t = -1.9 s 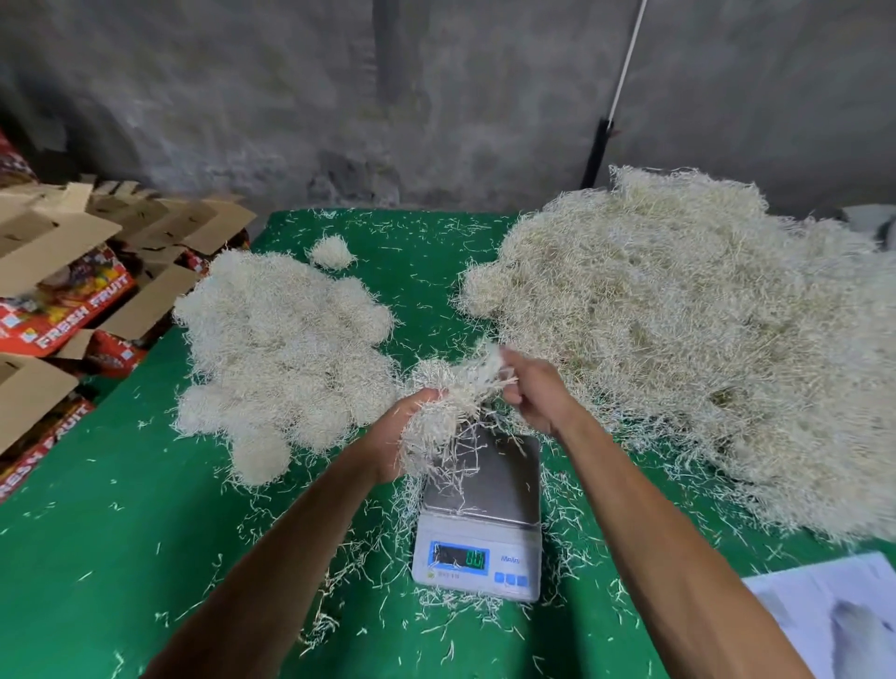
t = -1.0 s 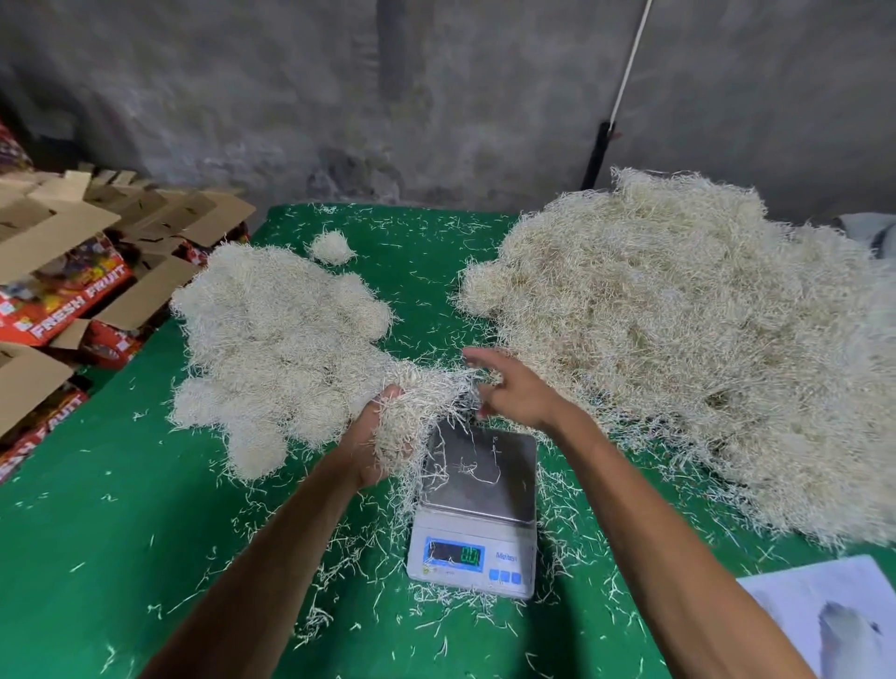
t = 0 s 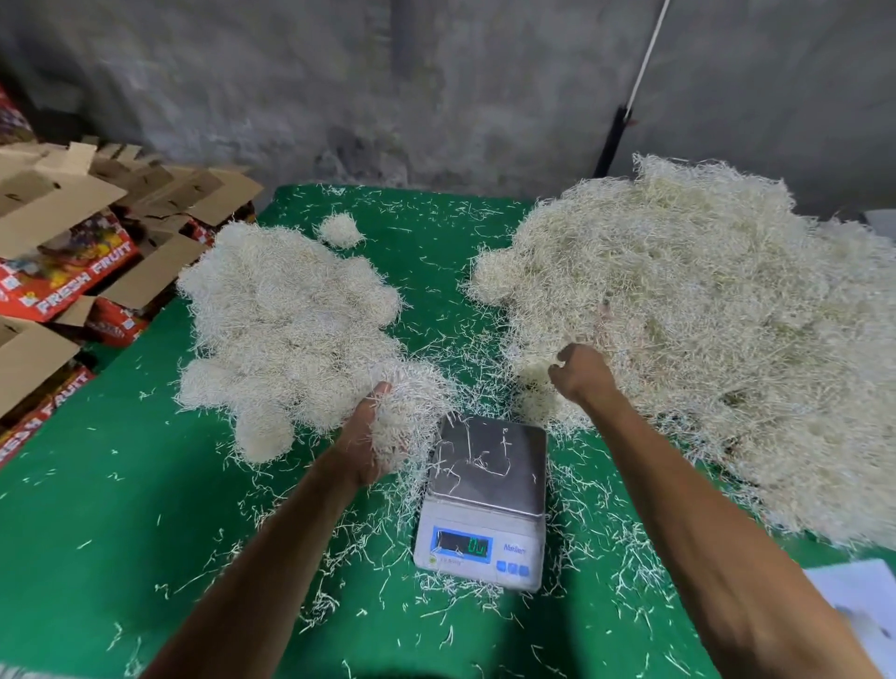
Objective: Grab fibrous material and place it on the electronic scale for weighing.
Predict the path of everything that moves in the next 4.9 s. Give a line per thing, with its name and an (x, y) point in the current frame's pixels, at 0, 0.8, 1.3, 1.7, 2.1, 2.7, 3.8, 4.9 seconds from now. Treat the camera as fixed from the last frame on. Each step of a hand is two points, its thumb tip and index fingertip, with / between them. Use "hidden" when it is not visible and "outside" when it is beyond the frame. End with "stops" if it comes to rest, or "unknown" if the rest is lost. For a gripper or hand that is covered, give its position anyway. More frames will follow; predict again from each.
clump of pale shredded fibers: (412, 413) (525, 348) (476, 464) (484, 466) (484, 466) (484, 466) (457, 420) (413, 436)
left hand: (378, 396)/(395, 412) (465, 414)/(456, 411) (424, 451)/(429, 449) (434, 465)/(425, 447) (420, 484)/(423, 503) (424, 490)/(432, 486) (441, 406)/(474, 422) (398, 411)/(434, 420)
right hand: (554, 368)/(562, 366) (518, 353)/(556, 329) (489, 455)/(521, 400) (551, 453)/(575, 436) (562, 468)/(583, 458) (557, 483)/(569, 473) (454, 421)/(458, 457) (389, 441)/(383, 416)

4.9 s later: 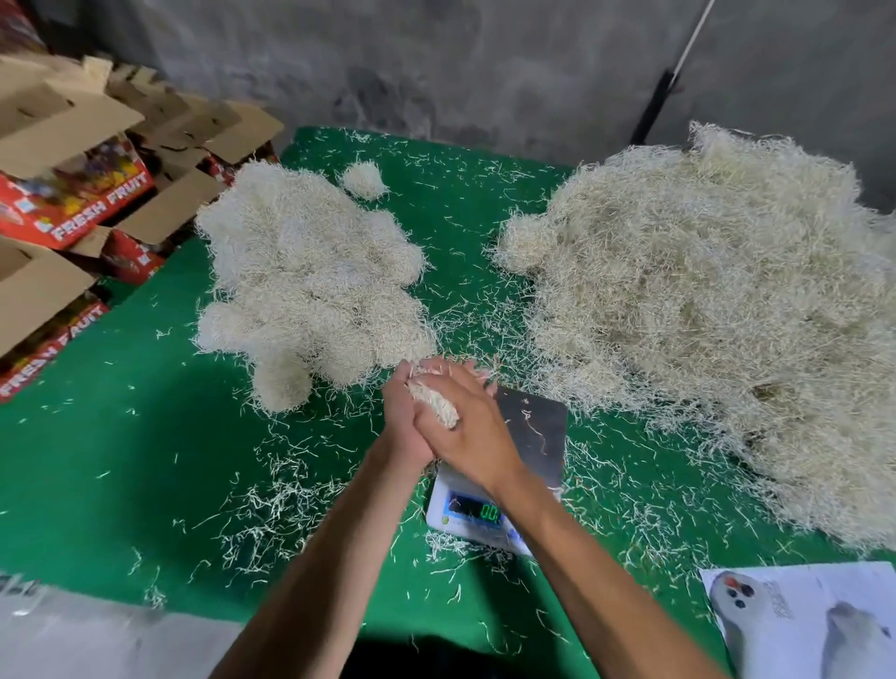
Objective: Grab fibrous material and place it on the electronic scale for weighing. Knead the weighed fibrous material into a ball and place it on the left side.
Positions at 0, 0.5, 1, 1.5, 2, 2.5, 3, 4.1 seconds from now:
clump of pale shredded fibers: (437, 400) (380, 378) (329, 390) stops
clump of pale shredded fibers: hidden hidden hidden (566, 359) (529, 363) (515, 319) (528, 302) (526, 356)
left hand: (428, 374)/(464, 386) (304, 416)/(340, 418) (444, 375)/(454, 383) (550, 349)/(549, 351) (517, 324)/(519, 330) (527, 275)/(531, 287) (530, 312)/(543, 300) (469, 370)/(464, 364)
right hand: (420, 404)/(414, 377) (354, 350)/(372, 347) (491, 348)/(498, 351) (569, 366)/(589, 362) (555, 346)/(557, 340) (562, 321)/(555, 303) (556, 280)/(543, 252) (531, 366)/(560, 357)

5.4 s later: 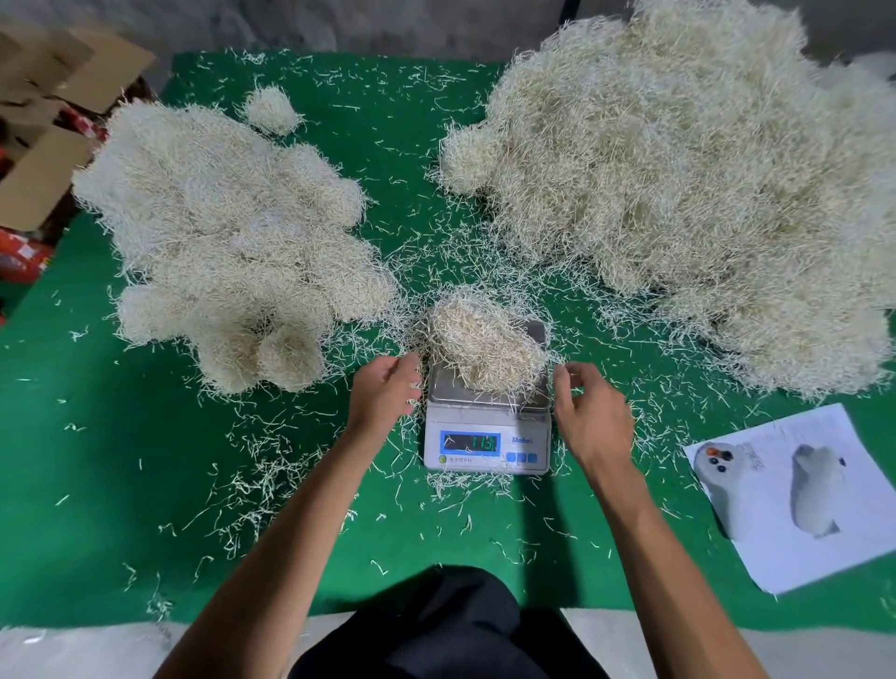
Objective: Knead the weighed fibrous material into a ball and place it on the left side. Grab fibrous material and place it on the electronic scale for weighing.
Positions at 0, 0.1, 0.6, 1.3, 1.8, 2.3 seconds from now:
clump of pale shredded fibers: (484, 340) (484, 340) (484, 340) (486, 330) (465, 318) (433, 320)
left hand: (412, 356)/(412, 366) (412, 352)/(413, 362) (406, 351)/(404, 356) (493, 312)/(435, 313) (447, 274)/(409, 283) (420, 294)/(409, 279)
right hand: (565, 364)/(570, 367) (566, 364)/(568, 369) (557, 378)/(555, 379) (503, 353)/(487, 340) (520, 261)/(521, 289) (529, 256)/(541, 250)

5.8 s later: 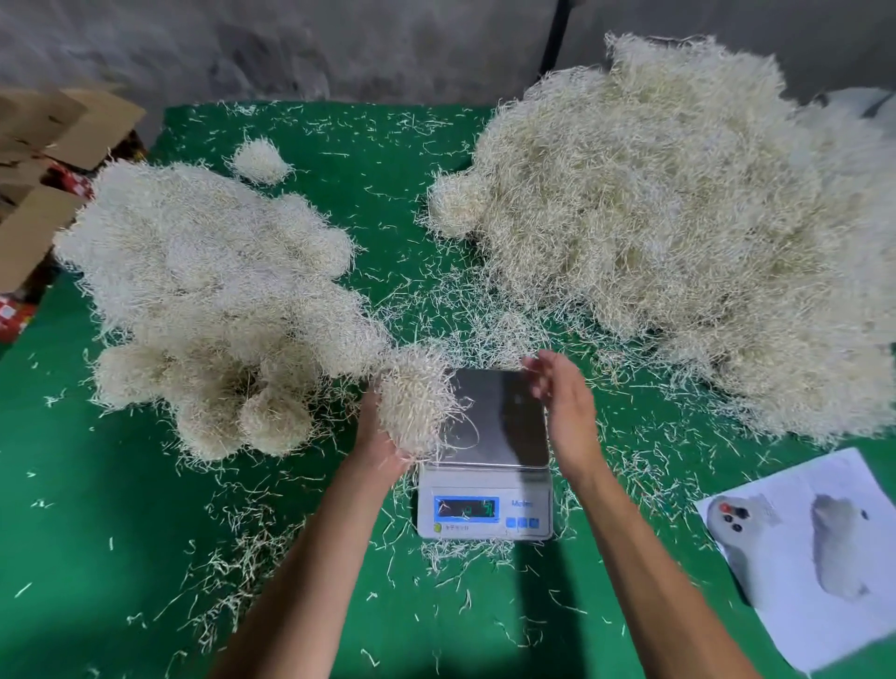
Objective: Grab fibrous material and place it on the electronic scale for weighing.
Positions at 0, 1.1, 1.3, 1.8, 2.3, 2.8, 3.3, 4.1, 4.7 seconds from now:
clump of pale shredded fibers: (416, 399) (496, 416) stops
left hand: (378, 393)/(402, 400) (404, 421)/(414, 429) (407, 423)/(418, 431) (404, 427)/(413, 431) (409, 414)/(406, 400) (406, 431)/(406, 412) (366, 353)/(358, 338) (343, 356)/(343, 356) (379, 394)/(374, 411)
right hand: (558, 358)/(532, 355) (528, 406)/(561, 380) (531, 412)/(572, 385) (532, 411)/(576, 386) (509, 409)/(556, 380) (536, 419)/(563, 397) (472, 371)/(472, 353) (479, 340)/(476, 333) (542, 354)/(535, 365)

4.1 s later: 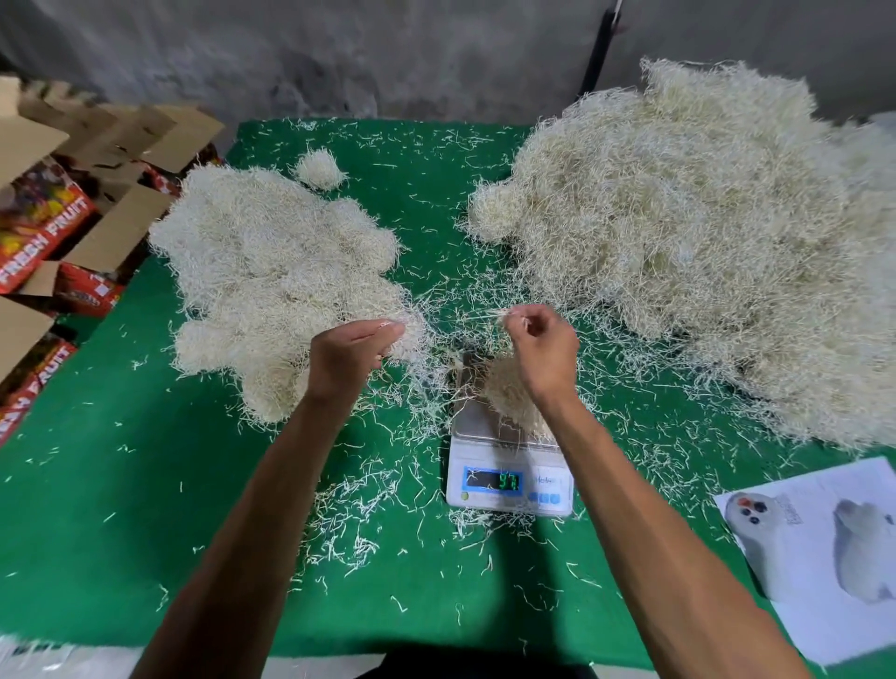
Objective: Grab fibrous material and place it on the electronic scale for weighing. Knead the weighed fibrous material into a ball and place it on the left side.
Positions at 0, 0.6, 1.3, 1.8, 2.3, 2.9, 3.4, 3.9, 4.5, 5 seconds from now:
clump of pale shredded fibers: (512, 391) (512, 391) (512, 391) (512, 391) (512, 391) (512, 391) (512, 391) (512, 391) (471, 323) (376, 309)
left hand: (395, 327)/(394, 327) (421, 366)/(416, 380) (446, 375)/(435, 374) (460, 373)/(467, 369) (449, 384)/(453, 384) (446, 393)/(450, 395) (442, 395)/(445, 396) (459, 370)/(459, 364) (465, 322)/(493, 335) (376, 310)/(359, 305)
right hand: (513, 321)/(510, 316) (570, 334)/(563, 348) (563, 339)/(557, 341) (475, 381)/(469, 364) (543, 330)/(541, 339) (594, 334)/(582, 367) (589, 341)/(580, 364) (563, 340)/(567, 361) (462, 293)/(466, 290) (373, 309)/(366, 297)

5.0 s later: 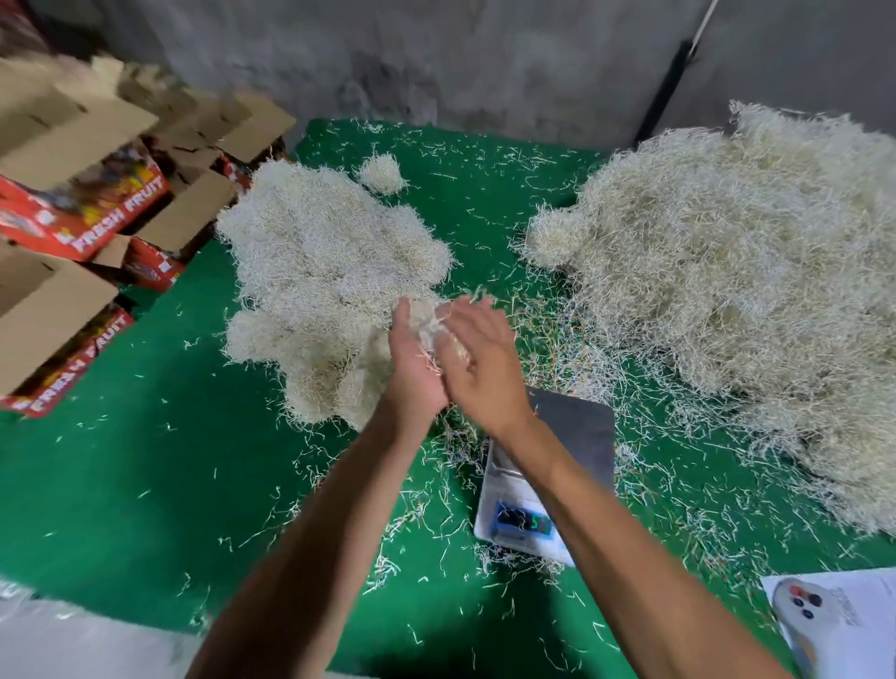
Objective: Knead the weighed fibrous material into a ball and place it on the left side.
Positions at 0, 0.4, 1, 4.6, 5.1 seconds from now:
clump of pale shredded fibers: (438, 333) (406, 350) (428, 342) stops
clump of pale shredded fibers: hidden hidden hidden (566, 310) (528, 306)
left hand: (438, 333)/(419, 324) (397, 316)/(416, 335) (431, 312)/(436, 309) (565, 278)/(563, 289) (513, 278)/(529, 282)
right hand: (437, 334)/(430, 319) (416, 331)/(408, 338) (485, 343)/(482, 331) (592, 278)/(585, 325) (619, 265)/(611, 274)

